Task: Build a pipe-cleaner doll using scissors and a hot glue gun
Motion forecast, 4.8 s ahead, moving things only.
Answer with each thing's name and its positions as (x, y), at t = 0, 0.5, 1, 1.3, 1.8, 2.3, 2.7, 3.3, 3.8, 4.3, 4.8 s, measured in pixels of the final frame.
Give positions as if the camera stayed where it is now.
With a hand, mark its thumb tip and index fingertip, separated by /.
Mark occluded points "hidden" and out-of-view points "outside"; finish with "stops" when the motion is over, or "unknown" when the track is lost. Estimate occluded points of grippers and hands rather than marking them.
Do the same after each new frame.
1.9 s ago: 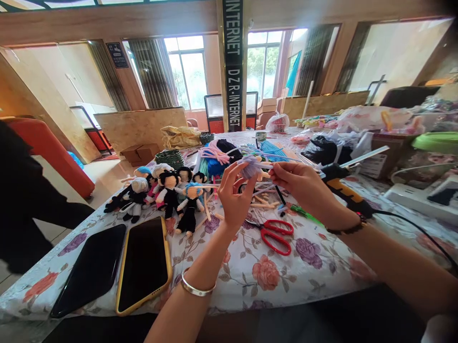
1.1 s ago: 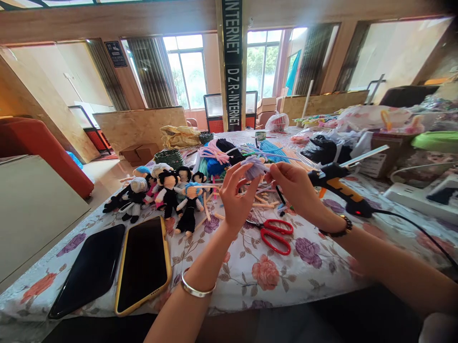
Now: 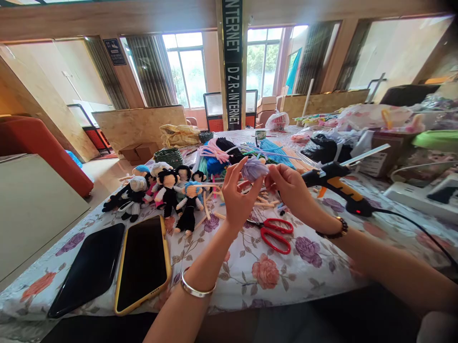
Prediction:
left hand: (263, 179)/(249, 158) (257, 173)/(250, 162) (248, 169)/(246, 162) (249, 169)/(247, 161) (252, 171)/(249, 162) (254, 169)/(249, 162) (254, 170)/(251, 162) (254, 169)/(251, 160) (253, 172)/(254, 162) (257, 174)/(256, 162) (259, 174)/(256, 164)
right hand: (268, 164)/(270, 179) (267, 171)/(272, 180) (271, 169)/(269, 181) (272, 169)/(272, 181) (269, 173)/(272, 180) (270, 163)/(268, 171) (277, 157)/(272, 166) (267, 171)/(265, 170) (264, 173)/(265, 175) (266, 173)/(266, 178) (264, 175)/(264, 180)

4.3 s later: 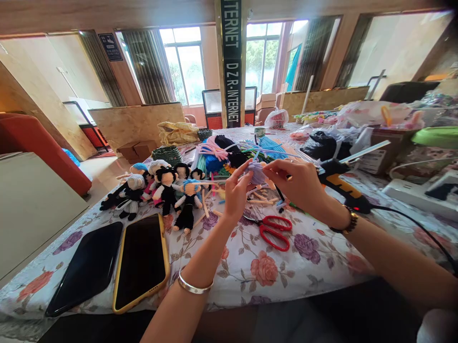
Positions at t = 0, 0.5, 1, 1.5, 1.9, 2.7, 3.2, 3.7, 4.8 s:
pipe-cleaner doll with lavender hair: (257, 171) (256, 172) (257, 173) (259, 174) (262, 176) (262, 182) (262, 187) (262, 189) (255, 180)
left hand: (255, 171)/(254, 159) (258, 172)/(255, 161) (256, 171)/(254, 163) (252, 171)/(252, 161) (254, 174)/(255, 162) (256, 174)/(261, 170) (259, 176)/(263, 180) (259, 179)/(267, 178) (252, 171)/(256, 165)
right hand: (265, 170)/(265, 176) (262, 173)/(263, 178) (262, 174)/(261, 176) (264, 174)/(268, 176) (268, 175)/(272, 169) (268, 185)/(258, 172) (267, 185)/(263, 177) (264, 189)/(266, 181) (260, 180)/(262, 177)

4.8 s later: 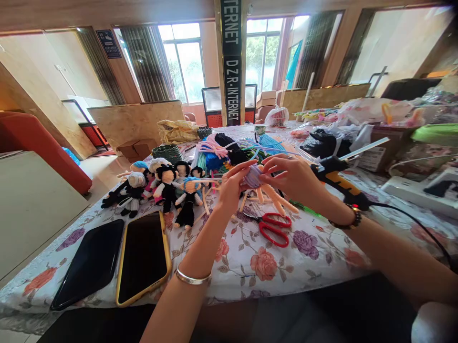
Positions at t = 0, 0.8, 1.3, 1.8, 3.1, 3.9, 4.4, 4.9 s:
pipe-cleaner doll with lavender hair: (255, 177) (253, 169) (220, 166) hidden (210, 177) stops
short lavender pipe cleaner: hidden hidden (257, 164) (253, 173) (246, 178) stops
green lighter: (308, 210) (308, 210) (308, 210) (308, 210) (294, 200) (254, 192) (252, 204) (251, 205)
left hand: (252, 168)/(256, 162) (255, 168)/(247, 151) (219, 163)/(211, 154) (223, 177)/(215, 161) (248, 167)/(245, 165) stops
right hand: (259, 177)/(262, 174) (266, 169)/(263, 172) (269, 170)/(269, 172) (258, 184)/(259, 178) (290, 204)/(298, 197) (245, 199)/(251, 203) (250, 191)/(249, 197) (248, 192)/(246, 199)

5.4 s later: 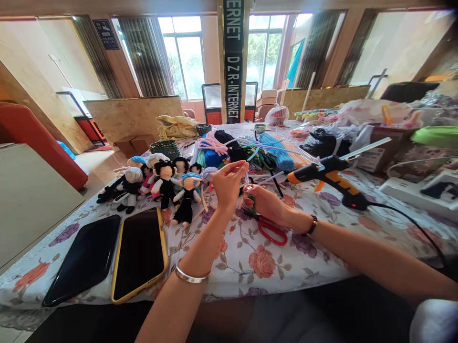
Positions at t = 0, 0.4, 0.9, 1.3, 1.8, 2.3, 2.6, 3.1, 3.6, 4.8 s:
right hand: (248, 191)/(249, 192) (249, 192)/(254, 191) (249, 191)/(255, 189) (249, 191)/(255, 190) (248, 191)/(255, 190) (249, 191)/(255, 189) (248, 191)/(255, 189) (248, 191)/(255, 189) (250, 184)/(253, 189) (267, 225)/(280, 223)

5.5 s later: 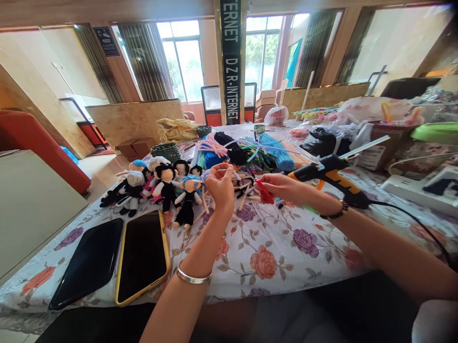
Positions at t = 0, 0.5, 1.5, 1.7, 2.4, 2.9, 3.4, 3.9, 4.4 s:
right hand: (255, 187)/(265, 197) (249, 189)/(256, 192) (251, 200)/(261, 195) (252, 199)/(261, 195) (253, 197)/(262, 194) (252, 199)/(262, 194) (251, 197)/(262, 191) (247, 199)/(257, 195) (246, 201)/(258, 196)

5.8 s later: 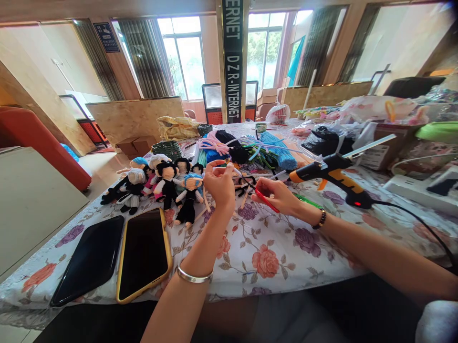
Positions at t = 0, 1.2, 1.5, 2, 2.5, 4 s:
red-handled scissors: (260, 194) (259, 193) (258, 192) (258, 190) (259, 189) (265, 181)
left hand: (231, 164)/(224, 164) (230, 163)/(223, 163) (233, 163)/(225, 164) (234, 163)/(227, 165) (232, 162)/(226, 165) (239, 169)/(243, 172)
right hand: (249, 200)/(260, 196) (248, 196)/(260, 192) (249, 195)/(261, 188) (249, 193)/(260, 187) (249, 192)/(258, 186) (257, 183)/(265, 172)

